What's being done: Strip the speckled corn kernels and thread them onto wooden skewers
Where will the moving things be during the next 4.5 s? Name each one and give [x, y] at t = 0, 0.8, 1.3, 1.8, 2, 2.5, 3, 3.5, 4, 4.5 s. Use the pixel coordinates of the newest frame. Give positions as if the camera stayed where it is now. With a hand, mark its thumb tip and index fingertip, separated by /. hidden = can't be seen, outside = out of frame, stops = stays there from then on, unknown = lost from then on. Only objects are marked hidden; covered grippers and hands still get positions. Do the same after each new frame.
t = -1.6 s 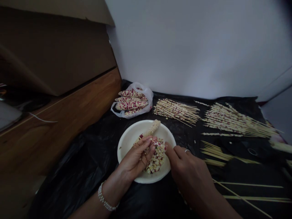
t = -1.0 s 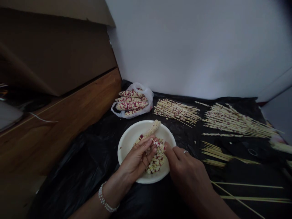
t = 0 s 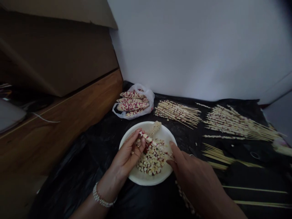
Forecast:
wooden skewer with corn kernels: [168, 154] [153, 162] [165, 150] [192, 115] [184, 110] [180, 108] hidden hidden hidden hidden
thin wooden skewer: [251, 189] [251, 189] [251, 189] [251, 189] [251, 189] [251, 189] [251, 189] outside hidden outside
left hand: [140, 134]/[140, 130] [131, 134]/[131, 133] [133, 131]/[139, 128] [153, 149]/[153, 134] [153, 144]/[155, 135] [151, 137]/[158, 136] [167, 155]/[171, 145] [158, 157]/[161, 152] [154, 203]/[168, 182] [165, 185]/[167, 186]
right hand: [176, 160]/[171, 149] [172, 182]/[162, 183] [187, 164]/[175, 164] [203, 122]/[199, 121] [191, 112]/[191, 111] [189, 111]/[190, 110] [228, 163]/[223, 163] [231, 196]/[224, 195] [196, 194]/[186, 190] [177, 180]/[172, 180]

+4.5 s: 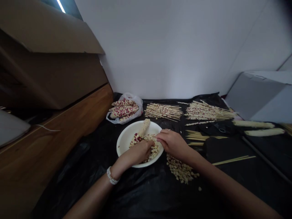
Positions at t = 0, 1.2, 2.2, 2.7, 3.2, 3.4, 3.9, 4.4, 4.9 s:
thin wooden skewer: [180, 141] [179, 134] [157, 147] [157, 148] [157, 146] stops
handful of corn kernels: [150, 151] [139, 140] [137, 141] [136, 142] [138, 141] [138, 141] [139, 144] [139, 141] [138, 141]
left hand: [154, 148]/[155, 150] [144, 133]/[146, 129] [142, 133]/[143, 129] [142, 132]/[143, 130] [143, 133]/[145, 131] [142, 132]/[144, 130] [147, 137]/[147, 135] [143, 137]/[145, 131] [141, 132]/[143, 129]
right hand: [159, 139]/[157, 142] [163, 136]/[157, 134] [152, 142]/[148, 145] [152, 143]/[148, 146] [152, 143]/[147, 145] [152, 142]/[147, 145] [152, 141]/[148, 145] [153, 139]/[149, 141] [153, 141]/[148, 143]

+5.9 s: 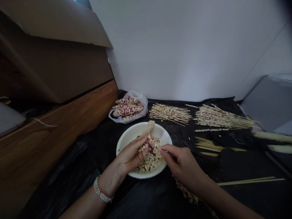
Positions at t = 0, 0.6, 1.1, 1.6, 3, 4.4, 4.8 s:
left hand: [147, 138]/[149, 135] [148, 140]/[148, 136] [145, 137]/[146, 134] [149, 141]/[148, 138] [144, 136]/[148, 131] [143, 135]/[144, 129] [143, 136]/[144, 129]

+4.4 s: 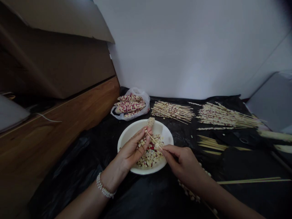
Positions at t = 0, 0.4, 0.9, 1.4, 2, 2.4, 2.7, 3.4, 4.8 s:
left hand: [146, 132]/[147, 126] [146, 132]/[146, 126] [146, 133]/[146, 126] [146, 132]/[148, 128] [146, 132]/[146, 128] [146, 133]/[146, 127] [146, 133]/[146, 127] [146, 133]/[147, 128] [149, 132]/[153, 131]

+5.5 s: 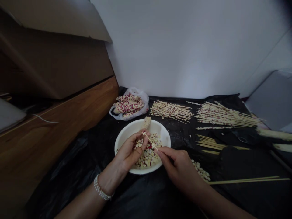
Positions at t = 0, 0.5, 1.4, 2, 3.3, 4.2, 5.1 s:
thin wooden skewer: [170, 167] [169, 166] [170, 162] [170, 162] [181, 140] [189, 139] [203, 141]
white bowl: [143, 147] [143, 147] [143, 147] [143, 147] [143, 147] [147, 152] [162, 148]
right hand: [159, 154]/[158, 165] [159, 153]/[159, 164] [161, 154]/[167, 166] [162, 156]/[170, 168] [167, 140]/[164, 142] [173, 135]/[171, 130] [183, 135]/[181, 128]

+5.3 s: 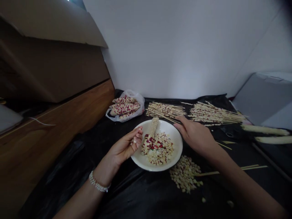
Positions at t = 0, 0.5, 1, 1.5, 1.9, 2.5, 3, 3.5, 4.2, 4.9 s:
thin wooden skewer: [194, 130] [186, 147] [190, 146] [188, 143] [189, 151] [190, 151] [192, 153] [193, 154] [195, 155] [200, 160]
handful of corn kernels: [134, 142] [144, 147] [143, 145] [140, 142] [142, 147] [144, 148] [146, 148] [147, 149] hidden hidden
left hand: [139, 132]/[141, 127] [152, 138]/[153, 135] [150, 136]/[151, 133] [148, 133]/[149, 131] [150, 139]/[151, 135] [152, 140]/[155, 135] [154, 141]/[157, 135] [155, 141]/[156, 136] [155, 140]/[155, 136] [157, 144]/[154, 139]
right hand: [176, 127]/[176, 121] [176, 145]/[168, 137] [177, 143]/[169, 134] [175, 140]/[168, 132] [174, 147]/[168, 139] [175, 148]/[167, 140] [175, 149]/[167, 141] [176, 148]/[168, 141] [176, 150]/[168, 141] [174, 153]/[167, 143]

